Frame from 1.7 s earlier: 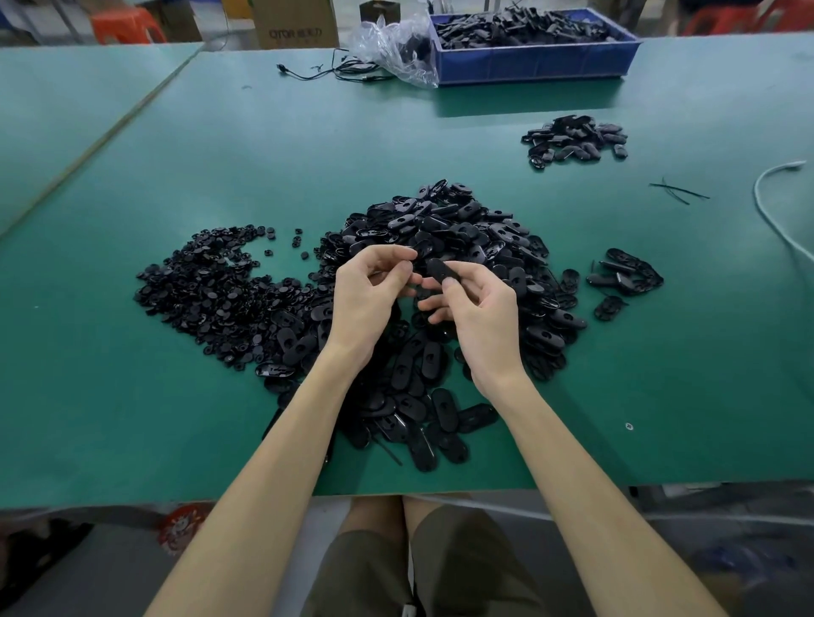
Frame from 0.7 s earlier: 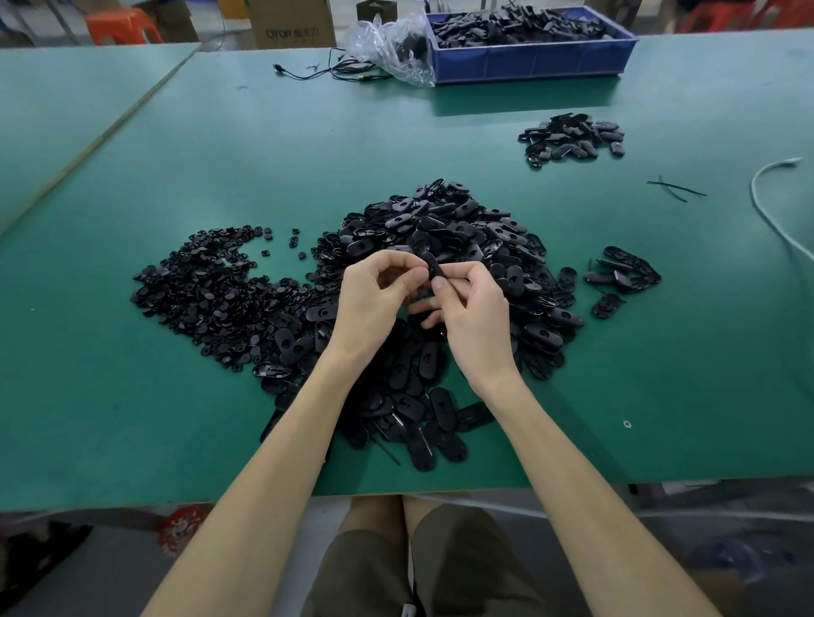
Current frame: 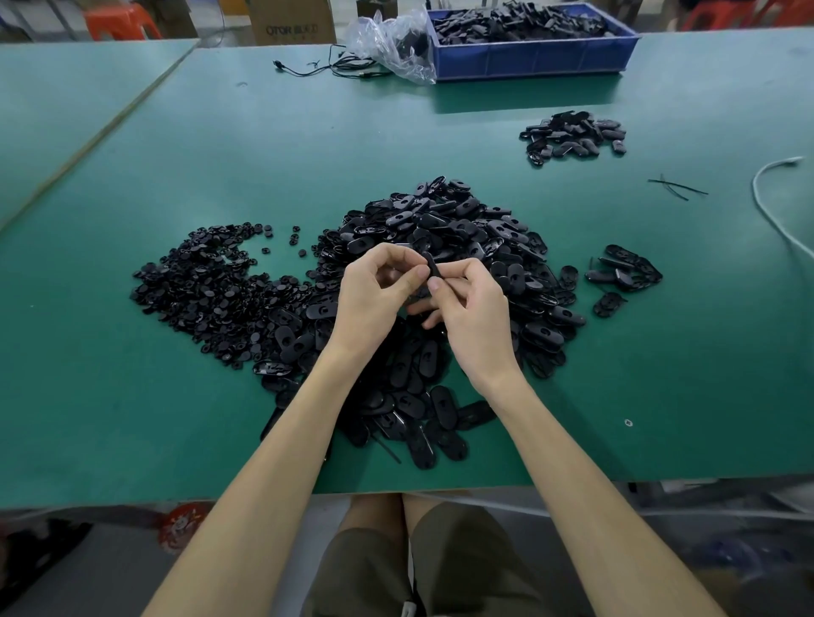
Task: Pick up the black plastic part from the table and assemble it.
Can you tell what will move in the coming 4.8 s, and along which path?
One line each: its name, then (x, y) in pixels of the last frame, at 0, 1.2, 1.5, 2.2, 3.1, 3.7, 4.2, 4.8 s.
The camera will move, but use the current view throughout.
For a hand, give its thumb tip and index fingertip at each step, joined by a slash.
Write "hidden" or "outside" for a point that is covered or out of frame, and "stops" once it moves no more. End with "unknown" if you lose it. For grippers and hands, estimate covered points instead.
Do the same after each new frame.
black oval plastic shell: (431, 265) (435, 270) (438, 273) (432, 276) (439, 275) (436, 276) (447, 250) hidden
left hand: (422, 274)/(418, 267) (423, 275)/(435, 256) (425, 279)/(440, 260) (418, 282)/(438, 270) (428, 283)/(438, 264) (425, 284)/(435, 269) (435, 257)/(449, 245) (591, 249)/(599, 245)
right hand: (437, 280)/(433, 278) (445, 272)/(442, 272) (453, 266)/(445, 276) (446, 272)/(437, 282) (455, 266)/(445, 278) (451, 268)/(441, 281) (463, 265)/(450, 265) (450, 281)/(445, 279)

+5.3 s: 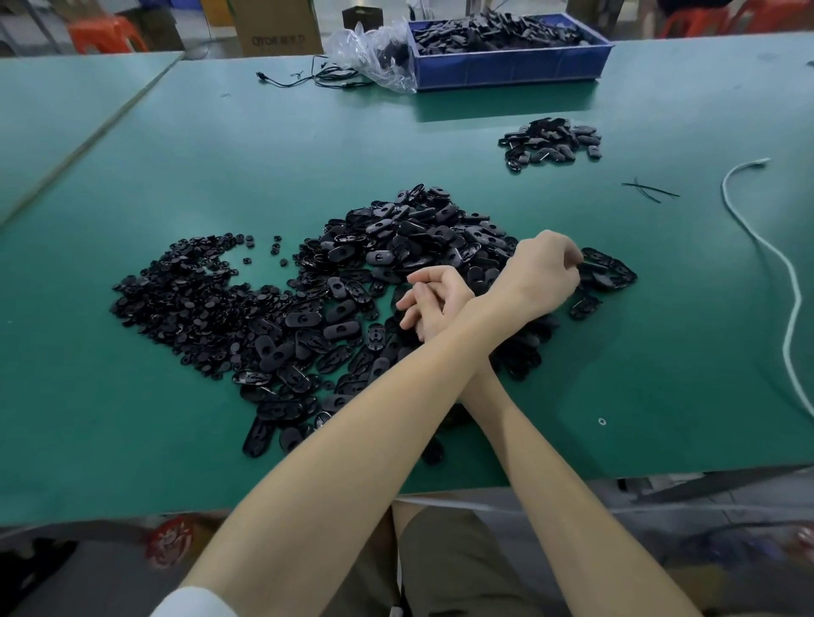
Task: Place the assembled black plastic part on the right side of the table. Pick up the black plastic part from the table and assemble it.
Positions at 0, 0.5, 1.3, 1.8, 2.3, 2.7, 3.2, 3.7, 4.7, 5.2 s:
black oval plastic shell: hidden hidden hidden (375, 271) (399, 268) (405, 275) (403, 273) (407, 278) (408, 285) (407, 285)
left hand: (560, 266)/(569, 259) (440, 240)/(463, 228) (351, 337)/(345, 322) (375, 276)/(368, 267) (391, 284)/(401, 263) (393, 286)/(403, 267) (391, 285)/(402, 266) (395, 288)/(404, 271) (401, 294)/(407, 275) (403, 296)/(410, 279)

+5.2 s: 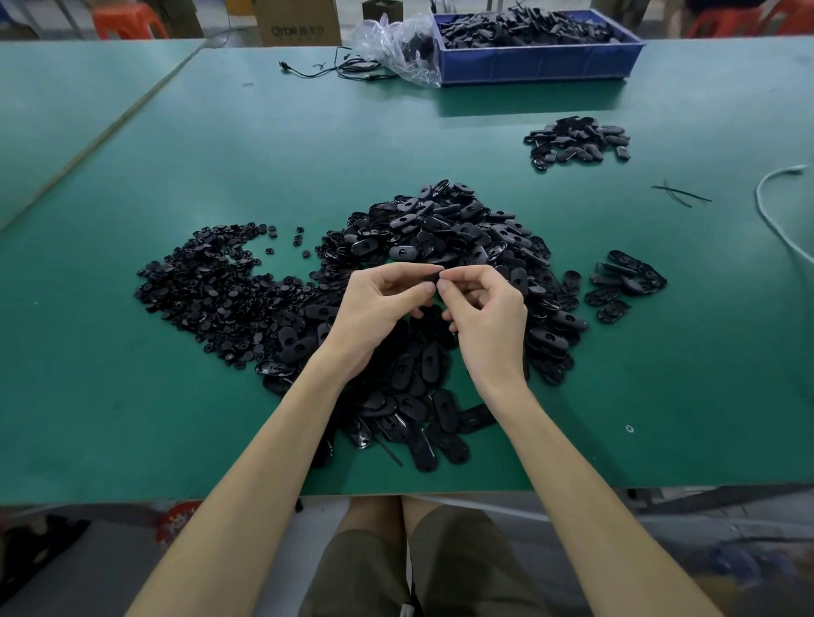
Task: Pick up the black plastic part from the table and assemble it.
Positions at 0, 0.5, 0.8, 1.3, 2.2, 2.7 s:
right hand: (445, 282)/(443, 279) (444, 285)/(435, 277) (440, 286)/(426, 263) (445, 283)/(440, 272) (435, 290)/(433, 277) (446, 284)/(444, 272)

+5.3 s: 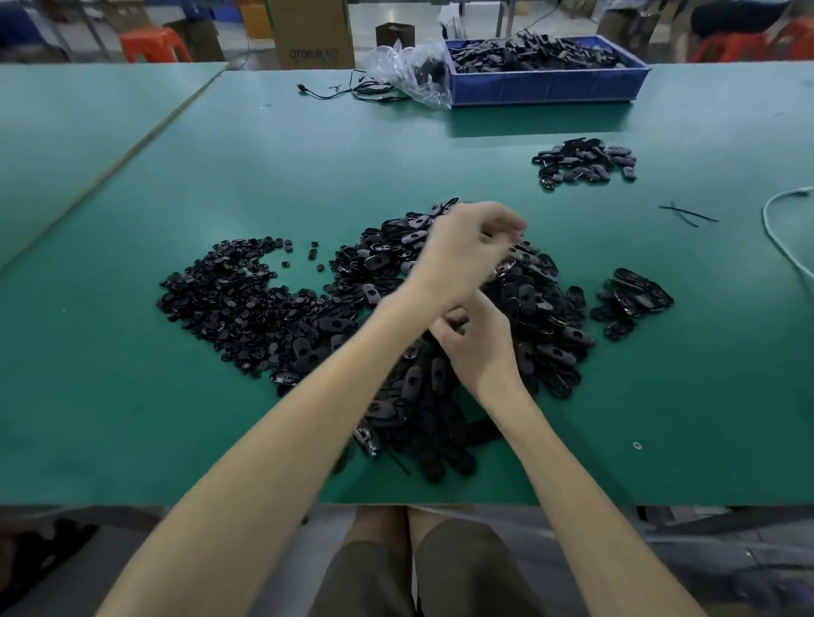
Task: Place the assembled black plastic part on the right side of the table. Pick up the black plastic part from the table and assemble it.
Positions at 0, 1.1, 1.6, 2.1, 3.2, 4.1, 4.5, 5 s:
left hand: (499, 239)/(520, 229) (373, 261)/(374, 259) (411, 280)/(413, 268) (416, 278)/(421, 285) (427, 293)/(434, 278) (431, 293)/(437, 288) (436, 301)/(435, 295) (433, 297)/(432, 285)
right hand: (437, 318)/(435, 312) (399, 334)/(405, 321) (409, 338)/(408, 313) (450, 293)/(449, 282) (454, 299)/(452, 267) (456, 304)/(451, 275) (462, 311)/(446, 282) (458, 302)/(454, 275)

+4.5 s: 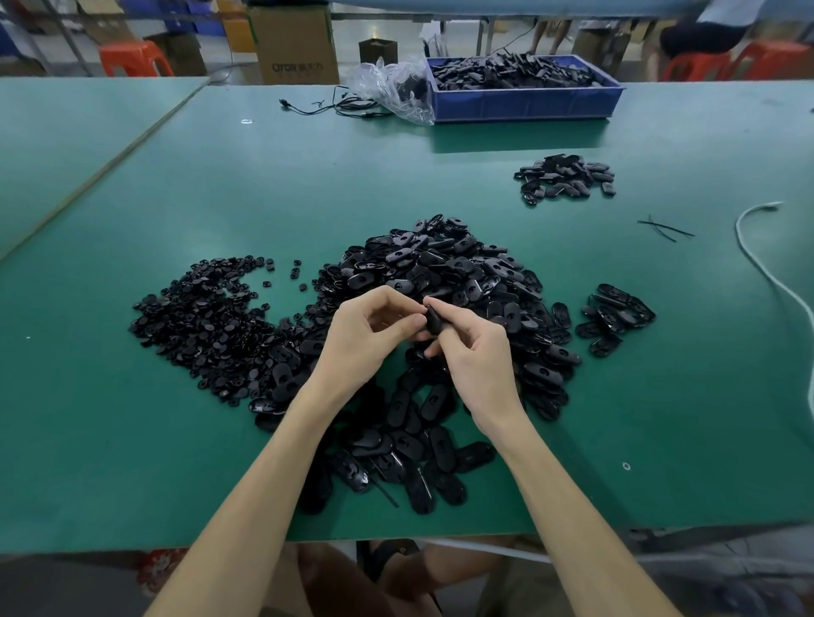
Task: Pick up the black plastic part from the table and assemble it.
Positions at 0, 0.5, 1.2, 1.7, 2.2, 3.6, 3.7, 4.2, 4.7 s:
black oval plastic shell: (432, 321) (435, 313) (431, 319) (425, 321) (423, 317) (411, 310) (412, 312) (423, 321) (421, 324)
left hand: (420, 321)/(419, 315) (417, 317)/(415, 306) (417, 322)/(423, 314) (416, 323)/(415, 311) (414, 317)/(417, 301) (402, 307)/(407, 308) (404, 309)/(410, 310) (409, 320)/(423, 308) (410, 327)/(425, 314)
right hand: (447, 330)/(430, 301) (442, 321)/(438, 294) (445, 317)/(431, 305) (437, 318)/(425, 313) (438, 312)/(424, 306) (424, 314)/(428, 308) (430, 311)/(435, 299) (427, 322)/(431, 304) (425, 323)/(431, 309)

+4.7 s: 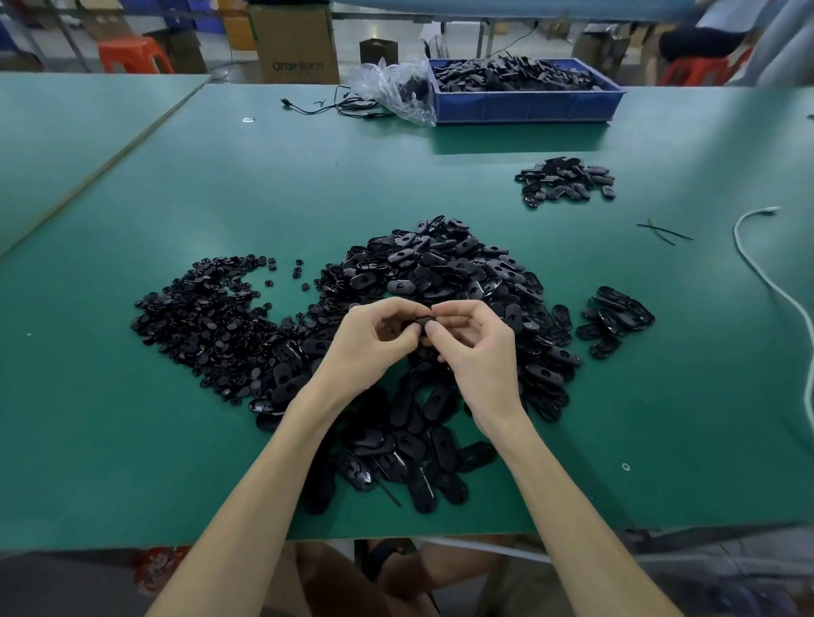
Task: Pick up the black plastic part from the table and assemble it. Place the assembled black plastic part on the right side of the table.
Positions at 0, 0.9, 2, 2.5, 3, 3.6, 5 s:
black oval plastic shell: (424, 326) (426, 322) (515, 278) hidden hidden hidden hidden
left hand: (413, 328)/(428, 315) (415, 327)/(427, 310) (504, 278)/(513, 269) (591, 318)/(596, 303) (492, 253)/(518, 245) (299, 324)/(291, 318) (305, 298)/(303, 298)
right hand: (428, 325)/(434, 310) (433, 325)/(435, 312) (443, 333)/(436, 332) unknown

